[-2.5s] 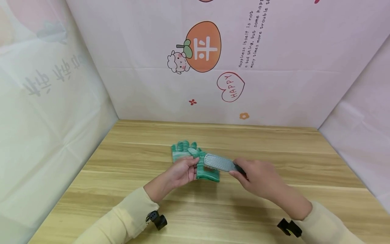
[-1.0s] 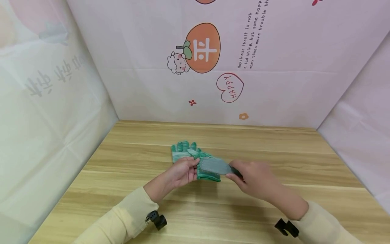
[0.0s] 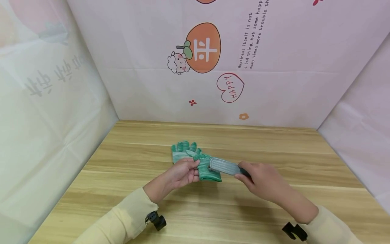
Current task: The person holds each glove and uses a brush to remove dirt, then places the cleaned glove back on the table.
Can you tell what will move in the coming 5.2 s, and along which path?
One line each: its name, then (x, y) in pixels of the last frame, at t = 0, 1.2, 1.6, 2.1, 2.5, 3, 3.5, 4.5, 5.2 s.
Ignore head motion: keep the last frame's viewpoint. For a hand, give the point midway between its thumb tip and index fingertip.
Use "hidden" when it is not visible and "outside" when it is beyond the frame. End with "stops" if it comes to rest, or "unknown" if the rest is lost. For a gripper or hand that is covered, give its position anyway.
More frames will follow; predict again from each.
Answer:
grey scrub brush: (230, 168) (222, 168) (227, 169) (227, 165) (222, 167) (233, 167) (232, 163) (227, 166) (233, 163)

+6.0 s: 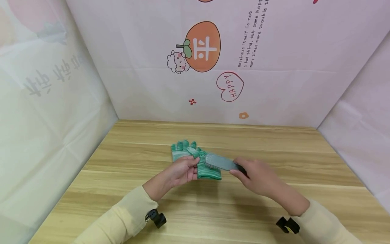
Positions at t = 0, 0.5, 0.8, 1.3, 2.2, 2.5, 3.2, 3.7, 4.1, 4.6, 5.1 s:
grey scrub brush: (225, 164) (233, 164) (232, 162) (222, 165) (230, 163) (224, 163) (229, 165) (226, 163) (224, 165) (232, 167) (236, 167)
right hand: (236, 171) (243, 171) (243, 169) (234, 172) (241, 170) (236, 170) (240, 172) (237, 171) (234, 172) (242, 173) (246, 173)

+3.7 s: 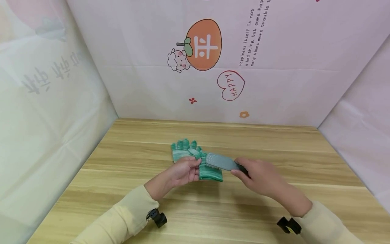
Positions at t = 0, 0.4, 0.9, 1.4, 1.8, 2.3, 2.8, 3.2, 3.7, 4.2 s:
green knit glove: (205, 165) (203, 163) (205, 163) (204, 163) (203, 161) (202, 159) (202, 157) (202, 156) (204, 153) (204, 152)
grey scrub brush: (226, 163) (224, 165) (232, 167) (236, 167) (239, 166) (244, 165) (250, 164) (259, 162) (270, 161) (279, 161)
left hand: (206, 162) (207, 160) (208, 159) (206, 158) (205, 157) (204, 155) (203, 154) (203, 153) (204, 149) (205, 149)
right hand: (237, 171) (234, 172) (242, 173) (246, 173) (249, 173) (254, 172) (260, 171) (270, 170) (280, 169) (287, 169)

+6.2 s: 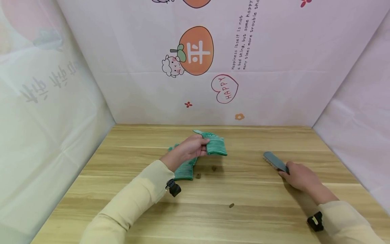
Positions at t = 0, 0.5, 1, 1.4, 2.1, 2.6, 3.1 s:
green knit glove: (213, 143) (220, 139) (222, 136) (222, 139) (219, 144) stops
left hand: (212, 141) (222, 136) (225, 133) (224, 138) (220, 145) stops

